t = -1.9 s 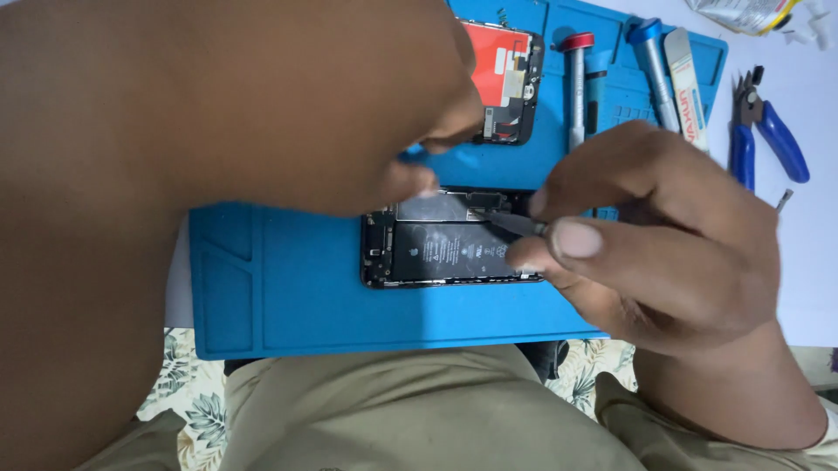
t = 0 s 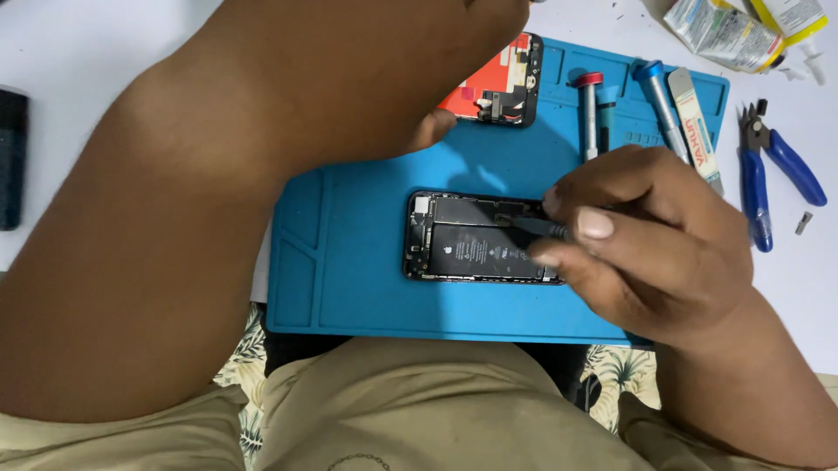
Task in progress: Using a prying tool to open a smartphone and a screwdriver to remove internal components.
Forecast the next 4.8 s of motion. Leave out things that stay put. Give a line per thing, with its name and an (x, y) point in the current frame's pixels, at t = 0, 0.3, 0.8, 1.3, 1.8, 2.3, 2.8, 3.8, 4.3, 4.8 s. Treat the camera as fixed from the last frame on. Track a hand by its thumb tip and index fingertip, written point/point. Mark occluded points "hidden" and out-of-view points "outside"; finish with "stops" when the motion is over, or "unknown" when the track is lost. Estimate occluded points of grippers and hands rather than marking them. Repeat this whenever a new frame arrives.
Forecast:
opened smartphone body with battery: (488, 238) (488, 238) (488, 238) (488, 238) (488, 238) (493, 244) (511, 259) (510, 256) (490, 249) (529, 272)
green-capped silver screwdriver: (557, 230) (559, 231) (636, 195) (678, 169) (641, 158) (526, 243) (777, 213) (655, 232) (614, 218) (591, 263)
left hand: (419, 68)/(441, 28) (430, 88)/(442, 52) (476, 189)/(486, 168) (509, 197)/(491, 179) (463, 161)/(429, 167) (485, 113)/(437, 129) (439, 237)/(449, 183) (425, 241)/(428, 192) (416, 185)/(387, 179) (363, 134)/(340, 129)
right hand: (553, 256)/(591, 210) (555, 255)/(599, 200) (601, 222)/(768, 92) (654, 160)/(631, 170) (621, 189)/(608, 131) (488, 290)/(516, 193) (722, 212)/(709, 243) (605, 243)/(599, 220) (559, 223)/(550, 189) (539, 263)/(518, 228)

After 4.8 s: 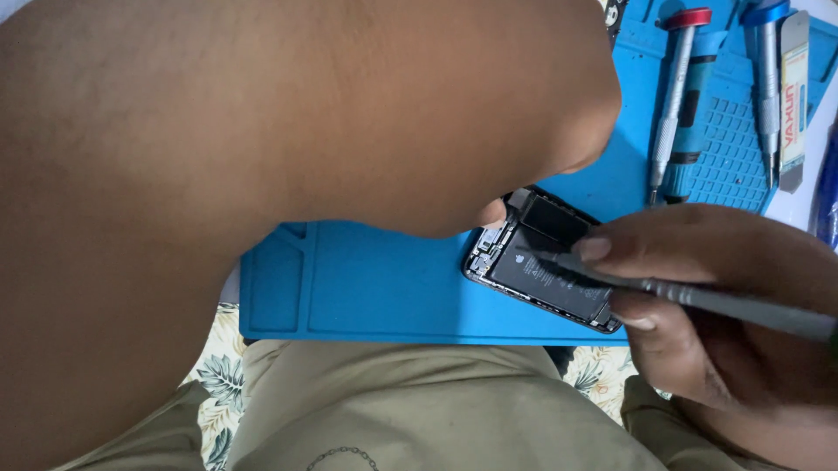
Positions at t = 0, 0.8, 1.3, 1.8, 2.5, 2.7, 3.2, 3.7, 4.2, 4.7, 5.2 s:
opened smartphone body with battery: (555, 259) (550, 257) (542, 251) (555, 254) (566, 259) (559, 258) (547, 256) (532, 252) (534, 238) (535, 231) (519, 244)
green-capped silver screwdriver: (694, 297) (665, 291) (641, 308) (714, 210) (611, 183) stops
red-capped silver screwdriver: (670, 110) (670, 110) (670, 110) (670, 110) (670, 110) (670, 110) (670, 319) (587, 342) (559, 370) (559, 373) (566, 368)
left hand: (368, 79)/(340, 71) (486, 169)/(434, 174) (468, 145)/(438, 150) (481, 174)/(441, 147) (480, 216)/(427, 165) (498, 198)/(457, 164) (492, 243)/(454, 173) (470, 209)/(438, 191) (469, 225)/(453, 181) (481, 234)/(472, 182) (470, 207)/(449, 197)
right hand: (633, 299)/(597, 240) (596, 290)/(568, 239) (584, 316)/(543, 258) (716, 172)/(725, 171) (659, 98)/(704, 108) (678, 77)/(703, 85) (610, 329)/(569, 279) (556, 360)/(544, 320) (532, 423)/(479, 348) (551, 435)/(503, 404) (558, 433)/(529, 321)

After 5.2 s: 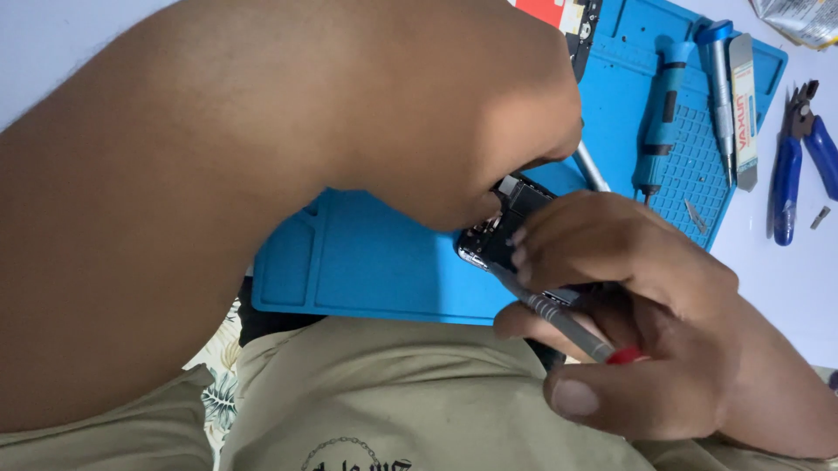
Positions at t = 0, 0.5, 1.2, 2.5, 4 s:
opened smartphone body with battery: (516, 222) (515, 222) (555, 258) (566, 250) (552, 245)
red-capped silver screwdriver: (559, 318) (597, 276) (708, 253) (787, 202) (688, 113)
left hand: (472, 188)/(454, 178) (463, 170)/(464, 178) (443, 196)/(440, 204) (472, 213)/(450, 211) (577, 125)/(543, 101)
right hand: (553, 377)/(527, 279) (593, 281)/(571, 257) (618, 260)/(595, 252) (738, 222)/(701, 180) (640, 139)/(676, 65)

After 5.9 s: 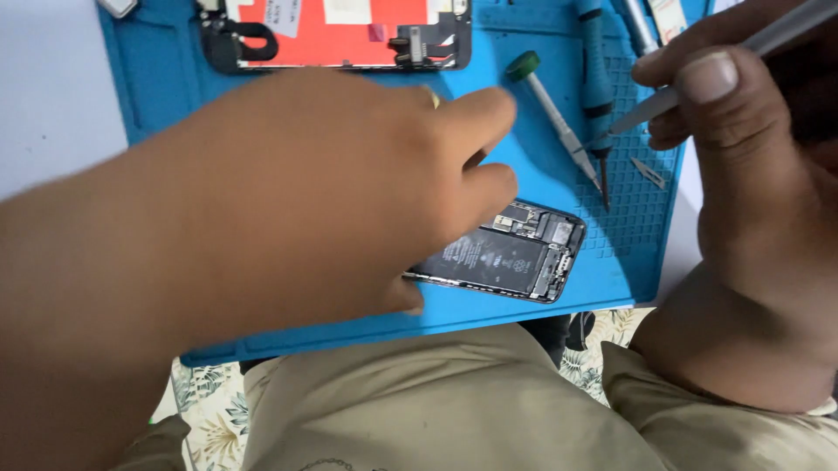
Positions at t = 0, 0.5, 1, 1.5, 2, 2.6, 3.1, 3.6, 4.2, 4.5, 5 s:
opened smartphone body with battery: (487, 249) (480, 235) (471, 238) (467, 247) (471, 241) (459, 243) (481, 236) (486, 236) (484, 239) (481, 241) (476, 240)
red-capped silver screwdriver: hidden hidden (609, 239) (560, 253) (532, 292) (520, 251) (729, 55) (687, 41) (676, 66) stops
flat metal Yaxun prying tool: (668, 20) (668, 20) (668, 20) (668, 20) (668, 20) (668, 20) (668, 20) (668, 20) outside (800, 25) (590, 137)
left hand: (400, 306)/(420, 209) (370, 233)/(390, 219) (391, 295)/(400, 203) (397, 297)/(395, 207) (401, 263)/(399, 205) (381, 268)/(387, 199) (398, 301)/(381, 210) (408, 299)/(396, 192) (407, 299)/(396, 191) (398, 304)/(392, 194) (397, 307)/(395, 197)

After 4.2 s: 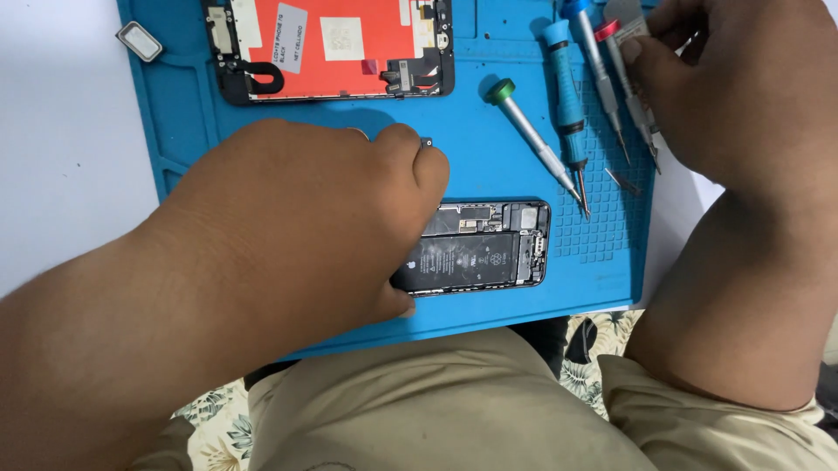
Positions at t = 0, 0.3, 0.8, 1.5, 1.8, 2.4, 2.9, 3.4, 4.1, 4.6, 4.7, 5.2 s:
flat metal Yaxun prying tool: (631, 33) (713, 58) (528, 161) (522, 271) (513, 137) (521, 174) (517, 143) (506, 136) (686, 109) (675, 109) stops
left hand: (393, 308)/(380, 208) (385, 312)/(376, 211) (383, 315)/(378, 213) (389, 312)/(368, 221) (384, 309)/(366, 224) (387, 313)/(375, 215) (385, 313)/(371, 215) (388, 310)/(372, 214) (380, 306)/(375, 206) (382, 309)/(387, 198) (379, 315)/(377, 208) (381, 312)/(388, 203)
right hand: (635, 33)/(653, 40) (757, 39)/(684, 56) (536, 189)/(563, 104) (525, 311)/(522, 288) (521, 134)/(532, 68) (517, 180)/(520, 151) (521, 155)/(534, 88) (506, 130)/(509, 88) (698, 94)/(724, 38) (637, 192)/(639, 181) (635, 196)/(633, 186) (629, 204)/(637, 188)

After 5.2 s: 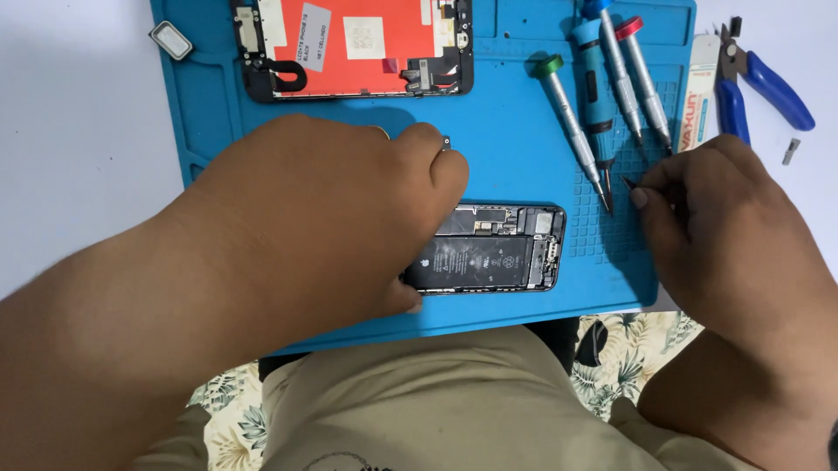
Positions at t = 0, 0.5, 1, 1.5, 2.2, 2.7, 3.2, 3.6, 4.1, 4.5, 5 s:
small scalpel blade: (634, 186) (570, 199) (490, 215) (488, 211) (488, 211) (488, 211) (485, 211) hidden hidden hidden hidden
left hand: (397, 305)/(407, 198) (400, 306)/(403, 205) (410, 304)/(406, 210) (412, 304)/(405, 208) (410, 302)/(407, 210) (413, 304)/(410, 208) (414, 303)/(405, 211) (413, 303)/(407, 215) (416, 303)/(411, 216) (413, 281)/(409, 220) (397, 259)/(410, 225)
right hand: (648, 204)/(657, 188) (654, 203)/(663, 184) (512, 224)/(513, 201) (521, 228)/(509, 199) (528, 225)/(509, 202) (525, 223)/(509, 203) (515, 230)/(505, 202) (518, 221)/(500, 199) (534, 199)/(499, 192) (535, 200)/(502, 201) (538, 205)/(513, 201)

